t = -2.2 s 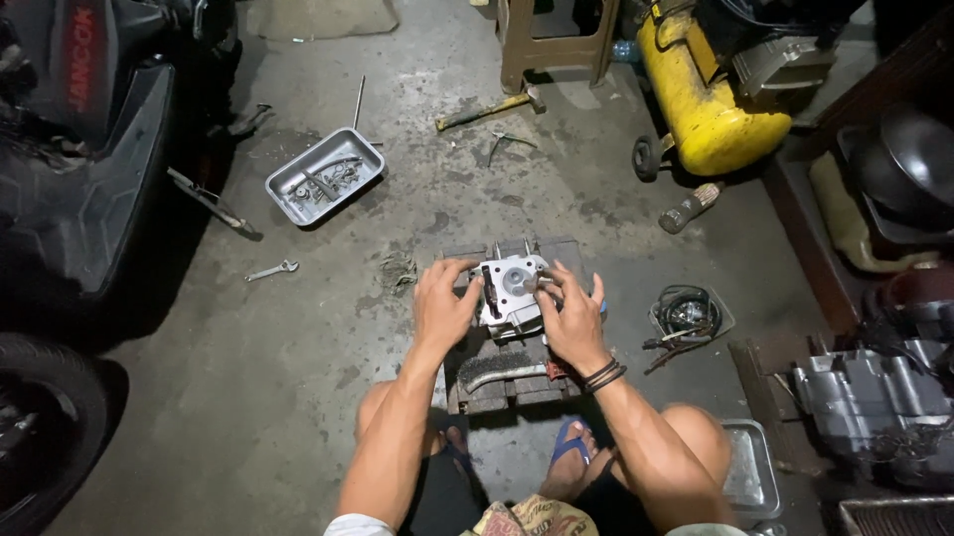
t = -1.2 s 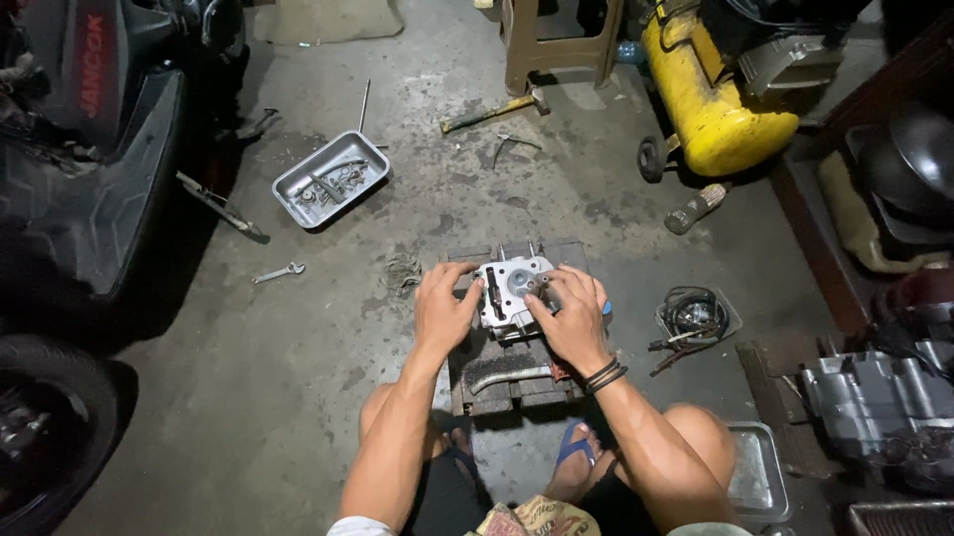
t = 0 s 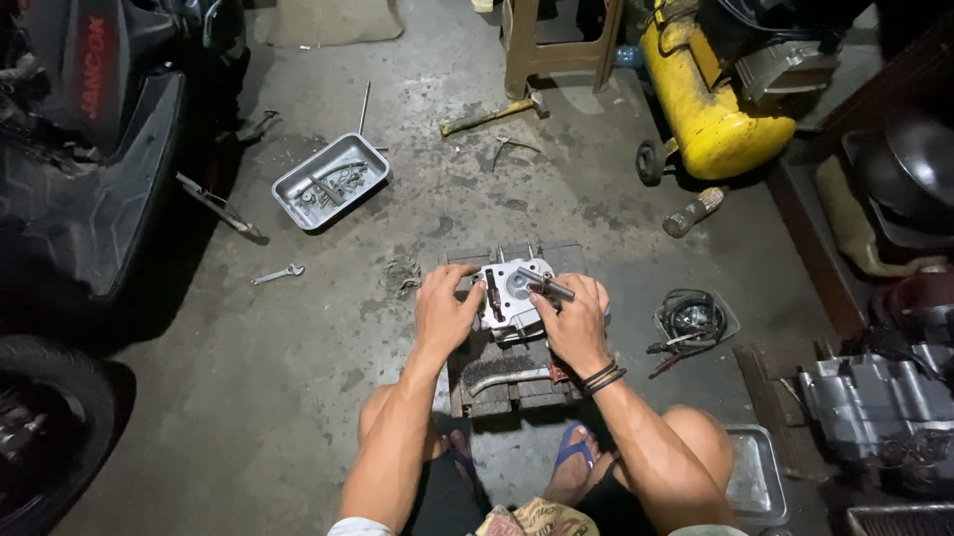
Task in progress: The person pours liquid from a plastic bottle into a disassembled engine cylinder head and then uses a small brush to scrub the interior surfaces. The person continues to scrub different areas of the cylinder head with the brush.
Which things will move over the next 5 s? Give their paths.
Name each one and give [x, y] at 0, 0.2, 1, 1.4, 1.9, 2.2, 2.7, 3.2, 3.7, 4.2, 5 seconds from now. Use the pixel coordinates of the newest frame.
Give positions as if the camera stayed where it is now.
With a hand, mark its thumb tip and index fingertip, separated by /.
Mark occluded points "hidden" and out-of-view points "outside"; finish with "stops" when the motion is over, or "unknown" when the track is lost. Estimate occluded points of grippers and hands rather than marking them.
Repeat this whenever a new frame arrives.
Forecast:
right hand: [532, 297]/[542, 294] [536, 300]/[544, 289] [538, 310]/[543, 284] [528, 300]/[540, 291] [527, 303]/[540, 298] [533, 301]/[542, 299] [551, 300]/[546, 270] [554, 305]/[548, 281] [524, 304]/[539, 300] [525, 302]/[544, 286] [537, 303]/[544, 298]

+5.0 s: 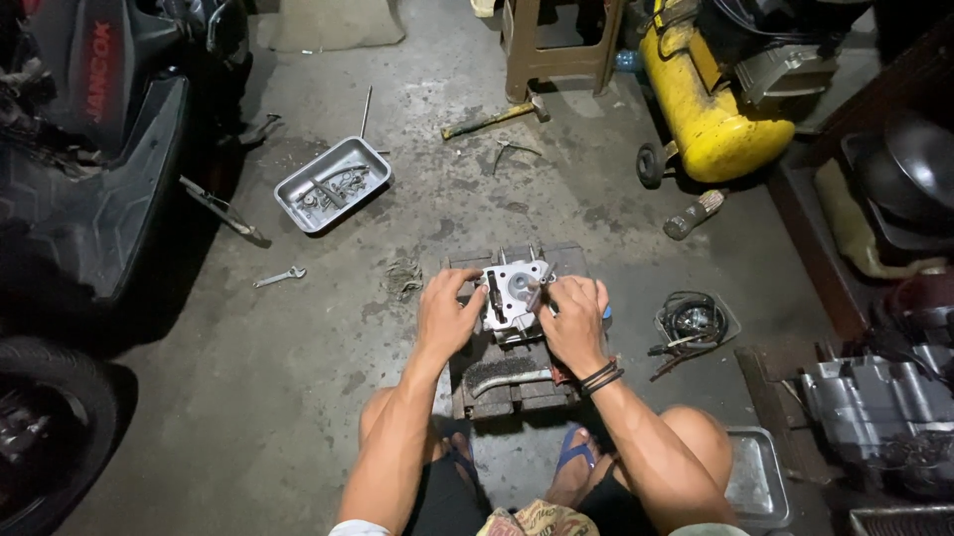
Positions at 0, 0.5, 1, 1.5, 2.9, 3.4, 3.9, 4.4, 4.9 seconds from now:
right hand: [538, 304]/[545, 298] [549, 297]/[546, 274] [533, 308]/[540, 282] [529, 303]/[543, 295] [549, 301]/[554, 262] [535, 303]/[552, 270] [532, 302]/[551, 276] stops

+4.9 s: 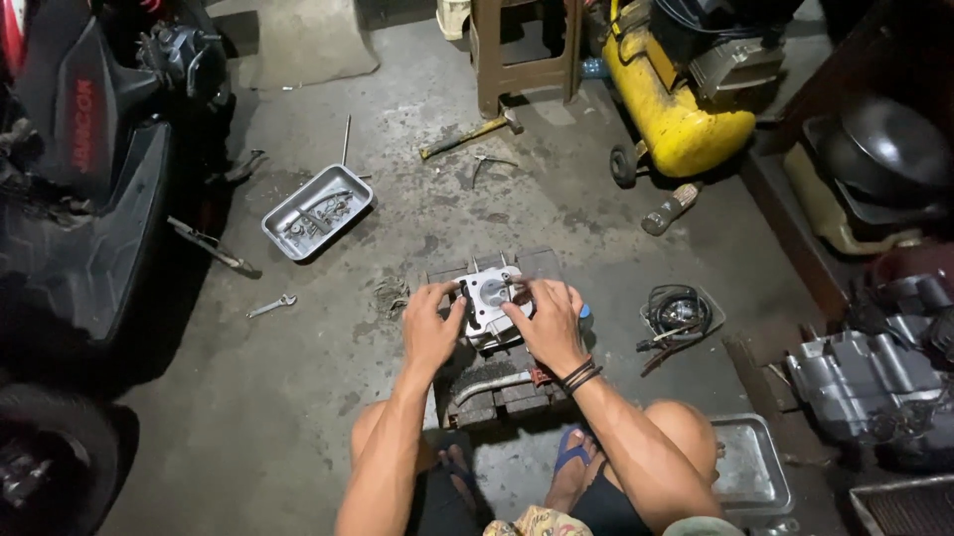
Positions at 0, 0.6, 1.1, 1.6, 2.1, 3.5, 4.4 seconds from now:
left hand: [463, 300]/[458, 286] [461, 301]/[457, 288] [463, 302]/[457, 289] [465, 301]/[461, 288] [468, 302]/[464, 288] [457, 293]/[449, 277] [447, 290]/[441, 281]
right hand: [507, 307]/[517, 281] [512, 303]/[518, 286] [506, 318]/[530, 277] [503, 311]/[515, 296] [512, 304]/[520, 289] [528, 299]/[527, 286] [520, 300]/[541, 287]

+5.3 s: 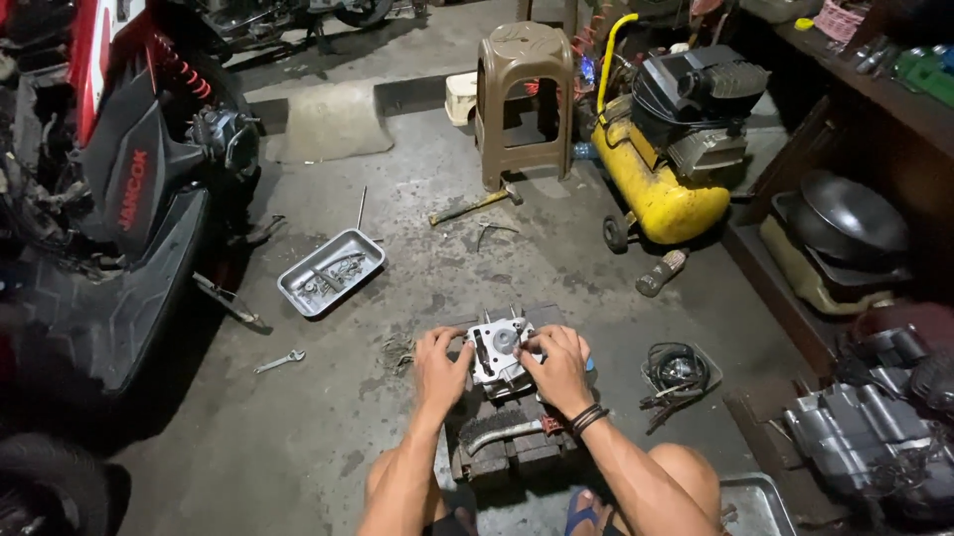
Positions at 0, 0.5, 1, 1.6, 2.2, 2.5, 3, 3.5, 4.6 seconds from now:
right hand: [516, 353]/[527, 352] [511, 356]/[525, 338] [527, 350]/[527, 328] [523, 356]/[528, 336] [516, 355]/[529, 325] [513, 356]/[530, 338] [513, 358]/[526, 325] [512, 361]/[524, 333] [518, 350]/[523, 348]

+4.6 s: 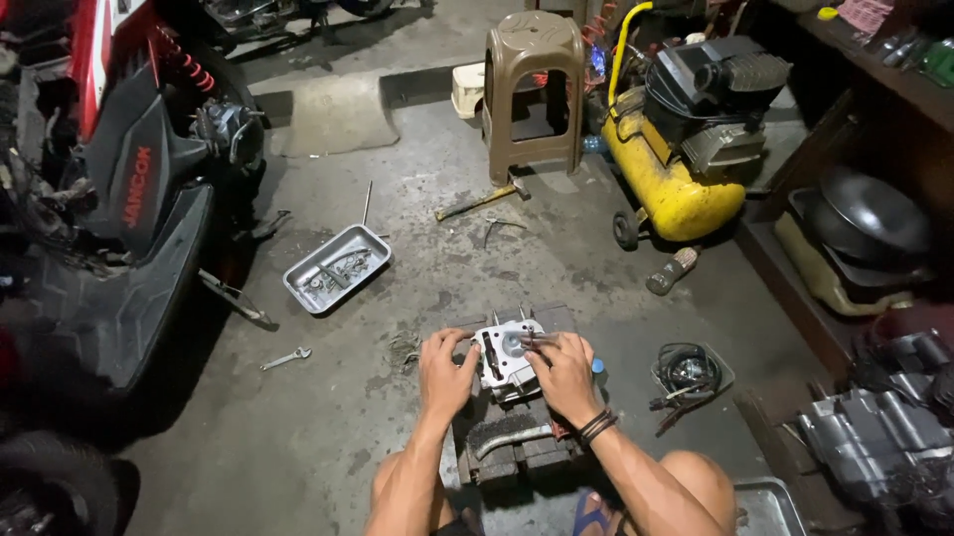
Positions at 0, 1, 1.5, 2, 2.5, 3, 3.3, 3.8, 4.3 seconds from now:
right hand: [525, 353]/[531, 352] [518, 361]/[532, 326] [525, 359]/[535, 335] [523, 355]/[533, 342] [530, 367]/[544, 312] [521, 360]/[530, 347] [521, 358]/[533, 361] [524, 354]/[531, 336] [529, 354]/[529, 345]

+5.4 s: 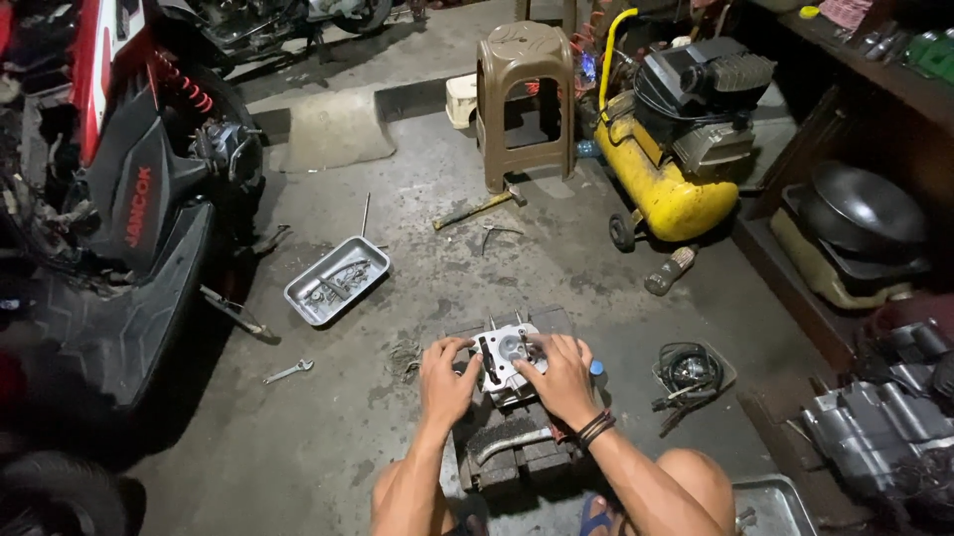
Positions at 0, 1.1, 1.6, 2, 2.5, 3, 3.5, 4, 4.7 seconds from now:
left hand: [481, 358]/[473, 346] [481, 358]/[474, 345] [481, 358]/[474, 345] [481, 357]/[475, 345] [481, 357]/[476, 344] [484, 357]/[477, 345] [484, 357]/[478, 341] [469, 352]/[465, 336] [469, 384]/[467, 367]
right hand: [515, 364]/[530, 342] [523, 360]/[533, 326] [517, 362]/[530, 336] [521, 358]/[531, 332] [524, 356]/[532, 328] [543, 359]/[548, 308] [546, 368]/[539, 335] [568, 339]/[565, 312] [590, 367]/[596, 338]

